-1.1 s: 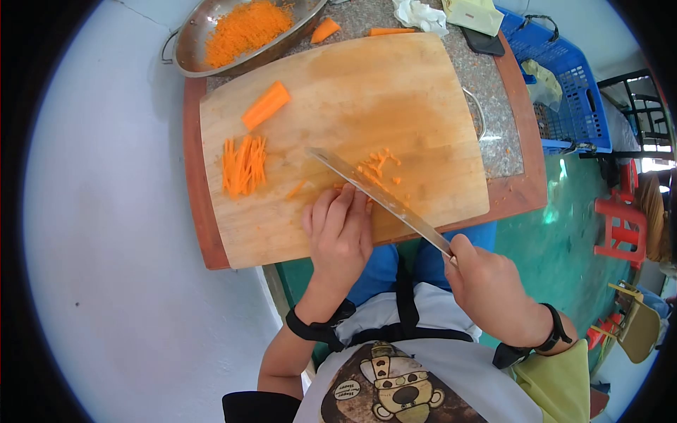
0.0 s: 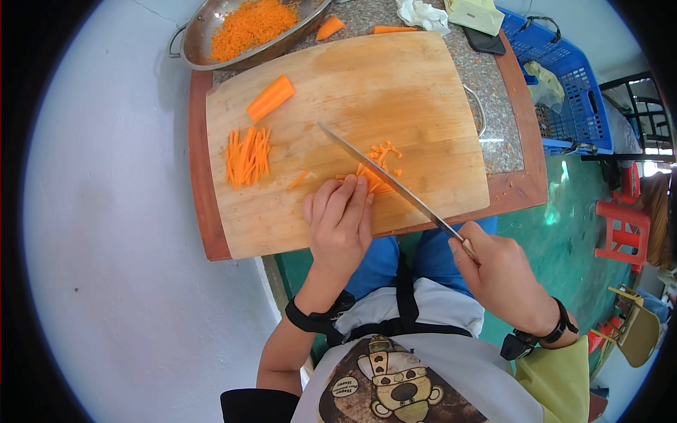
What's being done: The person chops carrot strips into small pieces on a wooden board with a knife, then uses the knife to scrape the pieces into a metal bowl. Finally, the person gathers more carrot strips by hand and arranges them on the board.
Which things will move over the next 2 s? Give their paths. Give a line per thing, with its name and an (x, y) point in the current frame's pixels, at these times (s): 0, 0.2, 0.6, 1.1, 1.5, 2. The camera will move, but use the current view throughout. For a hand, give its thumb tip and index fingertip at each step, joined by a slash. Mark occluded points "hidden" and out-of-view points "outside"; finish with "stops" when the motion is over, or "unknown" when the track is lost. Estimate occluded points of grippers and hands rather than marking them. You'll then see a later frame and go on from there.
steel kitchen knife: (400, 188) (399, 190) (390, 194) (422, 197) (411, 196) (388, 190)
right hand: (454, 251)/(471, 249) (454, 251)/(468, 248) (445, 252)/(458, 244) (452, 241)/(467, 235) (455, 240)/(469, 237) (443, 242)/(455, 236)

